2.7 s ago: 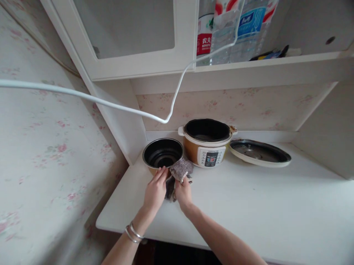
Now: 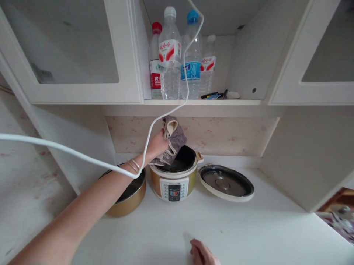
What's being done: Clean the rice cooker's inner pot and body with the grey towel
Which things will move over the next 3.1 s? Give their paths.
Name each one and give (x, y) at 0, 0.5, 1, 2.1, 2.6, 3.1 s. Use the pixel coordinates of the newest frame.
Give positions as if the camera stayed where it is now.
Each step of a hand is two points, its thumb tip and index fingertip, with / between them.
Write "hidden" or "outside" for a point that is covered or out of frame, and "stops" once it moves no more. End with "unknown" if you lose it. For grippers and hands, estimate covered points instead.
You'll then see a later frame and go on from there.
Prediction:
grey patterned towel: (171, 141) (180, 153) hidden (178, 153) (172, 151) (169, 151)
left hand: (169, 139)/(169, 132) (182, 156)/(184, 153) unknown

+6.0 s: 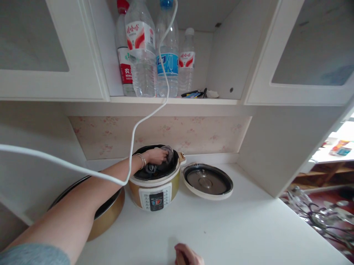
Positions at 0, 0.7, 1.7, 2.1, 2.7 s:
grey patterned towel: (163, 158) (159, 167) (147, 170) (167, 156) (165, 161)
left hand: (159, 162)/(158, 165) (162, 172)/(163, 169) (144, 168)/(145, 167) (166, 165)/(164, 166) (167, 164)/(167, 163)

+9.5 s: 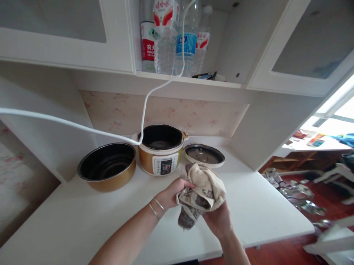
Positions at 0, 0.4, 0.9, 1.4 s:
grey patterned towel: (200, 192) (202, 208) (212, 196) (212, 196)
left hand: (195, 188)/(199, 189) (201, 205)/(199, 189) (164, 207)/(164, 208) (111, 219)/(115, 220)
right hand: (216, 190)/(204, 182) (214, 195)/(210, 190) unknown

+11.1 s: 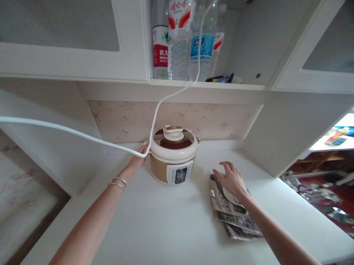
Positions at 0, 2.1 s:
grey patterned towel: (232, 209) (169, 130)
left hand: (148, 148)/(150, 145) (166, 137)/(164, 128)
right hand: (216, 171)/(218, 164) (194, 210)/(189, 213)

